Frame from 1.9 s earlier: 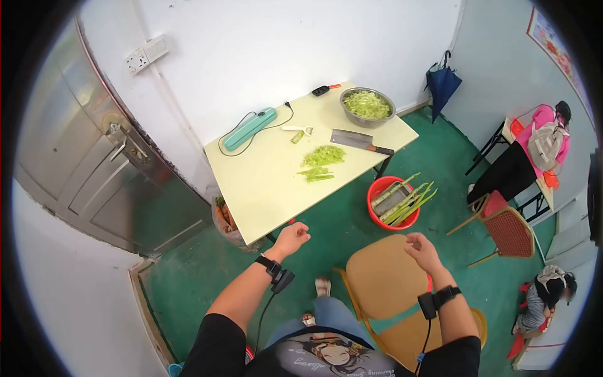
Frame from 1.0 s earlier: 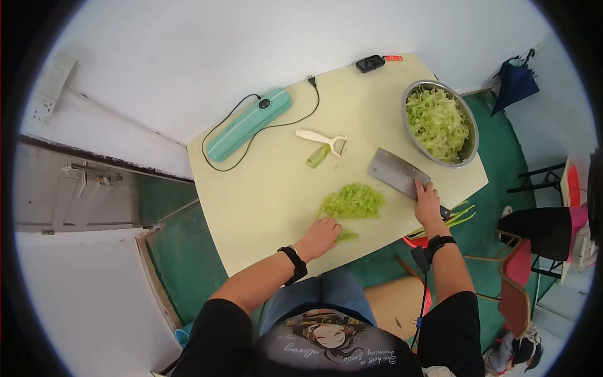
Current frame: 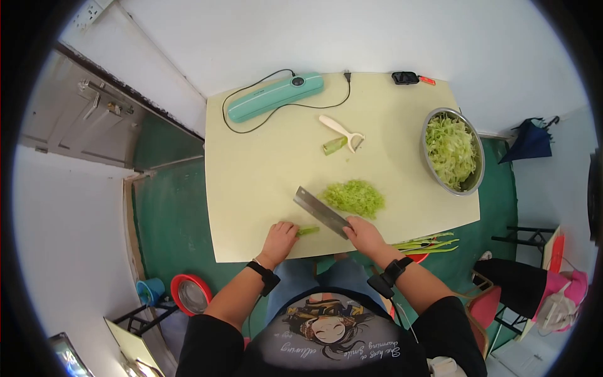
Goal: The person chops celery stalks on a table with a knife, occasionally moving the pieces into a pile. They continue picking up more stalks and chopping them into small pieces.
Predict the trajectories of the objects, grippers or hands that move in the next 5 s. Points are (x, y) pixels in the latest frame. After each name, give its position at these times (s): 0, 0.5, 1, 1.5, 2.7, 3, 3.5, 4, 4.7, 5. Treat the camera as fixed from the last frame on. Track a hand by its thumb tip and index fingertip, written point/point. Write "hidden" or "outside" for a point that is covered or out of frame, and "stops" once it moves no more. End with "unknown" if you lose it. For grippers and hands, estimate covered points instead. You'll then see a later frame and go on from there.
steel cleaver: (322, 212) (340, 201) (334, 203) (327, 196) (327, 205) (323, 205) stops
bunch of celery strips: (301, 231) (320, 214) (320, 213) (321, 212) (315, 214) stops
left hand: (297, 240)/(298, 228) (322, 221)/(316, 209) (321, 218)/(319, 210) stops
right hand: (346, 231)/(347, 224) (366, 221)/(365, 211) (362, 221)/(360, 212) (355, 213)/(353, 205) (357, 220)/(357, 213) (355, 220)/(354, 212) (358, 225)/(353, 218) (356, 223)/(350, 217) (358, 221)/(354, 215) (356, 225)/(353, 218)

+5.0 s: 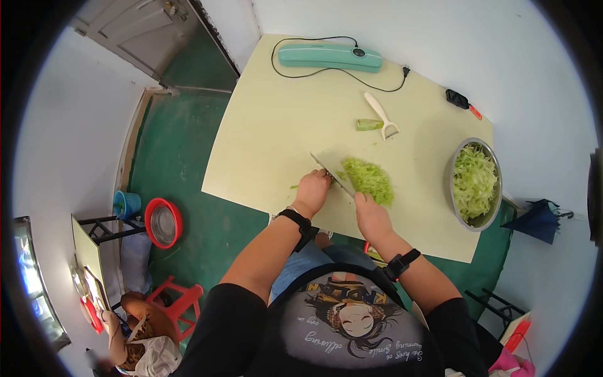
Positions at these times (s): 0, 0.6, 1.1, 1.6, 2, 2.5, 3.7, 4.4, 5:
steel cleaver: (334, 175) (331, 171) (326, 166) (334, 176) (333, 169) (333, 171) (351, 180) stops
left hand: (327, 185)/(327, 184) (328, 185)/(327, 182) (328, 185)/(328, 181) (329, 185)/(327, 181) (328, 185)/(329, 180) (327, 185)/(327, 180) (332, 180)/(332, 176) (331, 178)/(332, 174) (332, 174)/(333, 170)
right hand: (359, 209)/(360, 201) (358, 200)/(357, 192) (356, 198)/(354, 189) (360, 207)/(361, 199) (358, 207)/(356, 199) (357, 202)/(356, 195) (371, 212)/(374, 203) stops

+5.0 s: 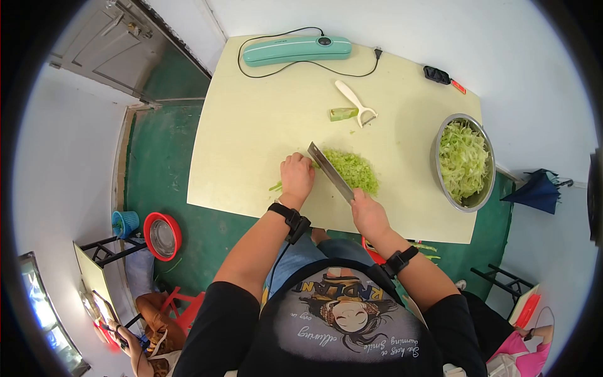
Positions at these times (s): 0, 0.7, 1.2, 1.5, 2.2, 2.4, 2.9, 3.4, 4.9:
steel cleaver: (331, 172) (328, 171) (325, 173) (326, 174) (324, 174) (323, 173) (316, 172) (316, 171) (322, 176)
left hand: (310, 169)/(310, 166) (309, 172)/(309, 169) (309, 171)/(310, 170) (308, 171)/(309, 171) (303, 180)/(301, 169) (303, 182)/(301, 171) (303, 182)/(302, 175) (303, 182)/(301, 176) (296, 184)/(300, 176)
right hand: (356, 204)/(356, 196) (353, 203)/(355, 195) (349, 204)/(351, 198) (350, 205)/(353, 198) (351, 204)/(352, 198) (349, 204)/(351, 198) (342, 202)/(344, 196) (344, 201)/(343, 194) (348, 205)/(350, 199)

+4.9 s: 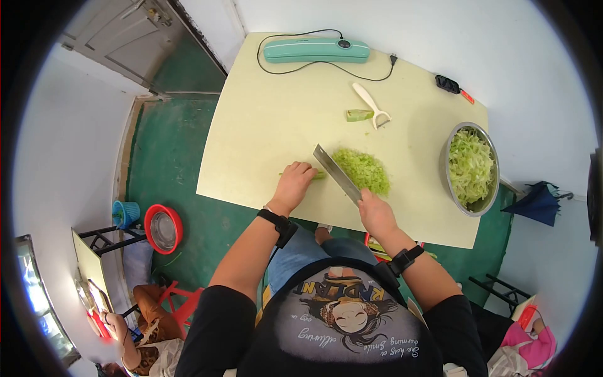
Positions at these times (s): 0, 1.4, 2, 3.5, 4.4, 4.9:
steel cleaver: (337, 173) (335, 168) (342, 170) (327, 174) (342, 177) (347, 181)
bunch of celery strips: (313, 174) (316, 172) (316, 172) (309, 154) stops
thick celery slice: hidden hidden hidden (271, 172) (293, 192) (288, 170)
left hand: (311, 180)/(316, 173) (317, 176)/(316, 173) (312, 182)/(311, 173) (266, 176)/(270, 172) (288, 188)/(291, 183) (282, 165)/(282, 165)
right hand: (361, 203)/(363, 197) (358, 197)/(361, 191) (363, 199)/(367, 191) (354, 198)/(357, 194) (367, 204)/(371, 198) (373, 207)/(377, 203)

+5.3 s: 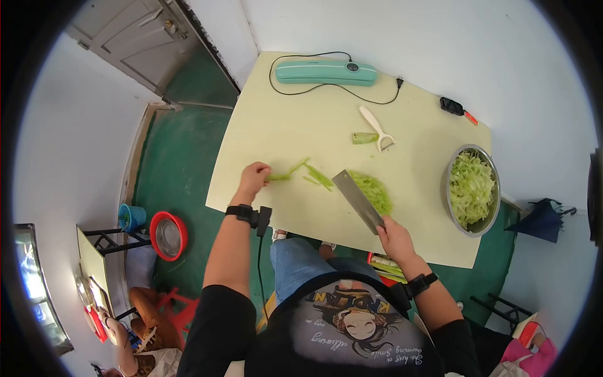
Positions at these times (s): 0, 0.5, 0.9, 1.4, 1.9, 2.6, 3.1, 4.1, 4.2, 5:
steel cleaver: (357, 200) (356, 198) (358, 199) (333, 201) (317, 197) (318, 197) (321, 190) (337, 185) (337, 186) (336, 196)
thick celery slice: (278, 177) (267, 172) (267, 172) (267, 172) (267, 172) (267, 172) (267, 172) (299, 192) (311, 201) (316, 205)
thin celery strip: (299, 165) (297, 165) (307, 166) (304, 199) (312, 205) (315, 203) (313, 202) hidden hidden hidden
left hand: (272, 171)/(274, 172) (290, 171)/(289, 169) (299, 172)/(300, 171) (297, 212)/(302, 202) (307, 207)/(308, 202) (309, 204)/(310, 200) (309, 204)/(310, 201) (294, 196)/(297, 189) (303, 200)/(306, 194) (304, 209)/(305, 204)
right hand: (379, 228)/(384, 224) (377, 227)/(382, 223) (378, 227)/(384, 225) (360, 226)/(363, 222) (343, 221)/(346, 216) (347, 219)/(349, 215) (349, 214)/(351, 211) (362, 210)/(366, 207) (361, 212)/(365, 207) (362, 221)/(365, 217)

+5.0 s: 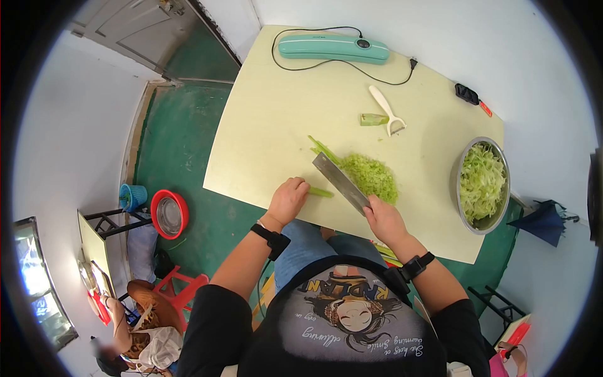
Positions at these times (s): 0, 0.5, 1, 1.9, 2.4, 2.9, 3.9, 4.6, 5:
steel cleaver: (340, 182) (331, 188) (326, 188) (321, 189) (320, 190) (325, 184) stops
left hand: (306, 194)/(307, 189) (308, 189)/(307, 182) (312, 187)/(309, 183) (314, 146)/(305, 132) (314, 159)/(310, 145) (307, 191)/(310, 183) (303, 195)/(307, 189) (308, 190)/(311, 184) (312, 185)/(306, 182)
right hand: (366, 210)/(370, 205) (362, 214)/(365, 209) (356, 215)/(357, 210) (353, 215)/(352, 207) (350, 221)/(348, 213) (350, 210)/(352, 205) (356, 209)/(359, 203) (361, 216)/(363, 209) (357, 214)/(360, 208)

